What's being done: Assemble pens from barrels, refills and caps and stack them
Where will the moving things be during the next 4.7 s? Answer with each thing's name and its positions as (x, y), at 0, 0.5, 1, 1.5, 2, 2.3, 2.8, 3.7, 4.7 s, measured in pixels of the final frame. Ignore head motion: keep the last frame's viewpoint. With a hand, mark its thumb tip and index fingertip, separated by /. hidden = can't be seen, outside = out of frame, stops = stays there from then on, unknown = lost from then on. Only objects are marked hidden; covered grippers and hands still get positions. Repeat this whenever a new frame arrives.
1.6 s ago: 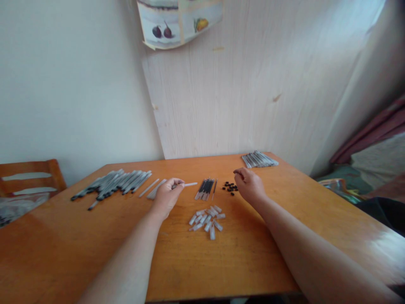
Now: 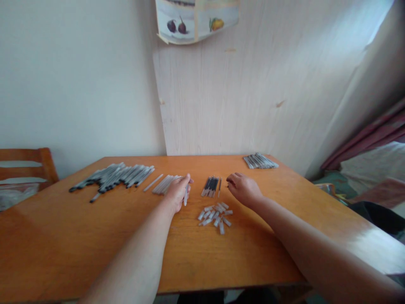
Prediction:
translucent pen barrel: (186, 194) (187, 195) (187, 195) (188, 195) (187, 195) (187, 196) (197, 196) (207, 197) (206, 200)
black ink refill: hidden hidden hidden hidden (218, 183) (227, 176) (230, 174) (224, 177) (212, 191)
left hand: (191, 175)/(192, 182) (191, 175)/(193, 183) (191, 175)/(193, 183) (190, 175)/(193, 183) (192, 177)/(193, 183) (194, 177)/(197, 181) (204, 179)/(210, 181) (213, 190)/(217, 193) (213, 191)/(216, 193)
right hand: (231, 183)/(228, 183) (222, 185)/(218, 185) (219, 184)/(217, 185) (217, 184)/(215, 185) (220, 180)/(219, 179) (226, 175)/(227, 172) (229, 174)/(231, 172) (228, 172)/(230, 174) (223, 178)/(220, 180)

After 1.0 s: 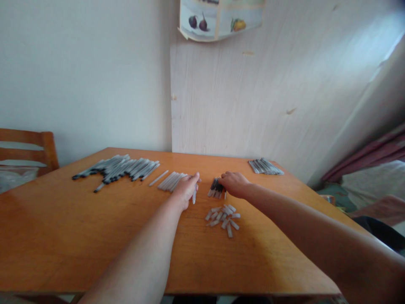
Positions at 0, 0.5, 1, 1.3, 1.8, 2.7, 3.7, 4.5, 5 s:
translucent pen barrel: (194, 193) (195, 193) (194, 193) (194, 195) (206, 196) (217, 198) (215, 200) (211, 199) (211, 200)
black ink refill: hidden hidden (225, 184) (235, 178) (241, 176) (235, 179) (223, 191) hidden hidden
left hand: (199, 173)/(200, 182) (199, 173)/(200, 182) (200, 176)/(201, 182) (203, 176)/(205, 180) (215, 179)/(219, 182) (224, 191)/(226, 194) (224, 192)/(225, 194) (220, 189)/(222, 191) (219, 189)/(221, 191)
right hand: (226, 186)/(223, 186) (224, 185)/(221, 186) (227, 181)/(226, 180) (234, 177)/(235, 174) (240, 176)/(241, 174) (241, 174)/(242, 177) (235, 179)/(230, 181) (247, 186)/(245, 186) (246, 195)/(245, 194)

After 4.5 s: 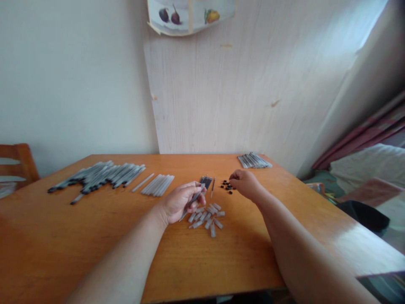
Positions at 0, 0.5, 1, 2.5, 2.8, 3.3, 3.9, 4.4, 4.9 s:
small black end plug: hidden hidden (228, 189) (208, 194) stops
left hand: (201, 190)/(204, 192) (201, 190)/(204, 191) (202, 192)/(205, 194) (208, 196)/(208, 198) stops
right hand: (232, 183)/(231, 183) (233, 192)/(233, 191) (230, 193)/(230, 193) (215, 194)/(211, 190) (216, 196)/(210, 193) (215, 193)/(210, 191) (212, 194)/(212, 196) (211, 192)/(213, 198) (209, 186)/(215, 200)

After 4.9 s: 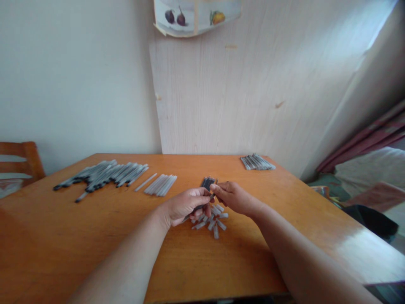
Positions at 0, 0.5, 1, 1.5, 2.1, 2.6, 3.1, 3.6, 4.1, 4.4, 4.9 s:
translucent pen barrel: (198, 207) (198, 206) (198, 207) (198, 206) (198, 207) (198, 206) (198, 207) (198, 205) (204, 196) (209, 191) (212, 187)
small black end plug: (213, 196) (212, 195) (213, 196) (212, 194) (212, 196) (212, 195) (212, 196) (212, 193) (217, 184) (220, 180) (225, 178)
left hand: (212, 199)/(211, 201) (211, 197)/(211, 200) (213, 199)/(213, 203) (213, 195)/(212, 200) (214, 199)/(212, 200) (213, 195)/(212, 200) (214, 198)/(212, 200) (212, 194)/(212, 199) (211, 191)/(210, 198) (217, 192)/(211, 193) (218, 184)/(217, 191)
right hand: (212, 187)/(218, 201) (213, 192)/(214, 197) (212, 190)/(217, 201) (213, 186)/(216, 195) (211, 187)/(216, 198) (213, 187)/(216, 194) (211, 188)/(214, 197) (212, 187)/(216, 196) (217, 179)/(221, 189) (219, 176)/(221, 186) (225, 171)/(227, 181)

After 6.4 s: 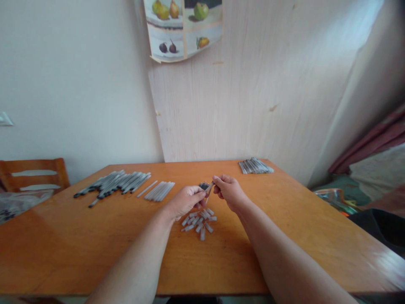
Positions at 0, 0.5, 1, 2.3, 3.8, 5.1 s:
translucent pen barrel: (206, 193) (207, 193) (208, 193) (194, 185) (187, 180) (189, 181)
small black end plug: (213, 182) (213, 182) (213, 181) (197, 169) (176, 168) (174, 171)
clear pen cap: hidden hidden hidden (212, 216) (204, 197) (203, 190)
left hand: (209, 194)/(207, 199) (209, 196)/(207, 201) (209, 194)/(207, 198) (198, 184)/(198, 186) (191, 178)/(188, 180) (193, 179)/(190, 181)
right hand: (214, 176)/(217, 185) (213, 177)/(216, 185) (219, 174)/(217, 182) (218, 221)/(217, 219) (205, 200)/(207, 199) (203, 192)/(205, 192)

